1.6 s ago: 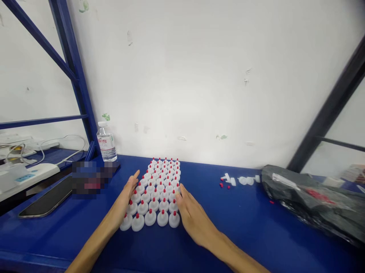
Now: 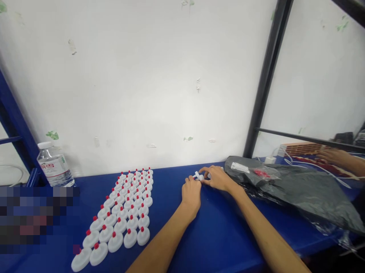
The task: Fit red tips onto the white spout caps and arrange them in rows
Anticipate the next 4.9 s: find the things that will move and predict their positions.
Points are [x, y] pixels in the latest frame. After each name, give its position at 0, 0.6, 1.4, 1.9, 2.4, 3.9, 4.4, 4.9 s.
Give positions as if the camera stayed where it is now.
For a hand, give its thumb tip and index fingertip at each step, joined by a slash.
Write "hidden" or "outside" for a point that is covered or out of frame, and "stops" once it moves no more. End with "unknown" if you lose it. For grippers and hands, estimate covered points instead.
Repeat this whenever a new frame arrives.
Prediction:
white spout cap: [201, 177] [205, 177] [198, 187] [196, 188] [196, 188] hidden hidden outside
white spout cap: [196, 175] [196, 175] [196, 175] [196, 175] [196, 175] [196, 175] [196, 175] [187, 174]
small red tip: hidden hidden [190, 182] hidden hidden hidden hidden outside
left hand: [193, 186]/[196, 186] [196, 187]/[202, 186] [191, 180]/[190, 180] [194, 186]/[194, 184] [193, 183]/[193, 180] unknown
right hand: [202, 180]/[199, 174] [203, 179]/[202, 177] [193, 178]/[199, 189] [192, 183]/[196, 189] [194, 178]/[197, 190] [214, 164]/[206, 169] [198, 171]/[197, 173] [185, 176]/[184, 173]

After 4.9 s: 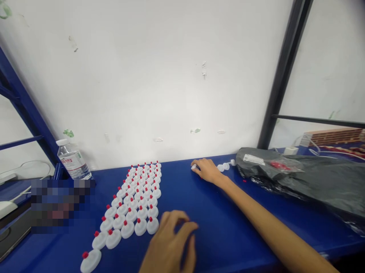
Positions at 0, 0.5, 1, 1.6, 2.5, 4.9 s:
white spout cap: [194, 167] [209, 153] [198, 158] [184, 167] [187, 170] [115, 252]
small red tip: hidden hidden hidden [178, 167] hidden [111, 246]
right hand: [193, 168]/[192, 166] [205, 155]/[205, 151] [196, 161]/[195, 157] [186, 171]/[185, 167] [187, 170]/[185, 173] [214, 166]/[218, 163]

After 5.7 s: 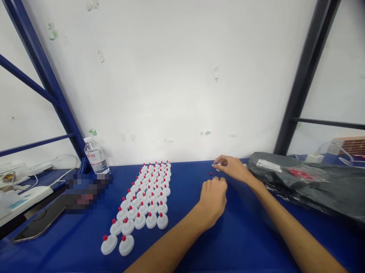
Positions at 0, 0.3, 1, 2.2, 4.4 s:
white spout cap: [217, 166] [208, 171] [202, 174] [204, 177] [138, 234]
small red tip: [206, 177] [200, 176] [194, 173] hidden [135, 228]
left hand: [220, 188]/[222, 188] [200, 179]/[205, 177] [195, 174]/[199, 171] [196, 180]/[203, 178] [216, 228]/[227, 220]
right hand: [214, 166]/[215, 164] [207, 167]/[205, 165] [202, 172]/[197, 166] [205, 182]/[200, 171] [236, 159]/[237, 160]

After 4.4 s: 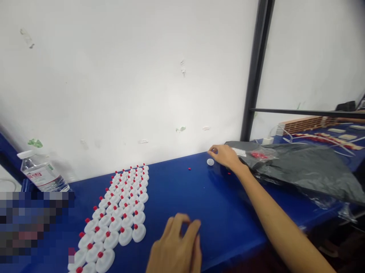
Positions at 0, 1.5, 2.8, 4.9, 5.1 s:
white spout cap: [210, 162] [187, 160] [187, 169] [123, 254] [123, 254]
small red tip: [189, 168] [178, 165] hidden [119, 248] [119, 248]
left hand: [194, 225]/[203, 214] [178, 165]/[180, 164] [182, 170]/[188, 167] [214, 245]/[222, 247] [228, 229]/[230, 217]
right hand: [209, 151]/[211, 153] [186, 160]/[185, 158] [187, 164]/[184, 166] [208, 164]/[209, 158] [207, 161]/[208, 155]

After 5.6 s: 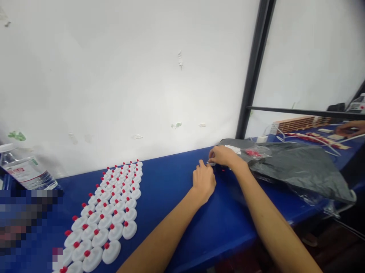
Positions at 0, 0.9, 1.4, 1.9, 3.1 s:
white spout cap: [210, 162] [200, 148] [190, 154] [189, 156] [157, 260]
small red tip: [223, 171] [200, 160] [185, 154] hidden hidden
left hand: [210, 173]/[209, 167] [214, 168]/[215, 168] [184, 154]/[187, 151] [185, 157]/[189, 153] [154, 247]/[162, 238]
right hand: [211, 160]/[211, 158] [196, 149]/[195, 145] [190, 150]/[188, 148] [190, 151]/[185, 149] [187, 151]/[173, 167]

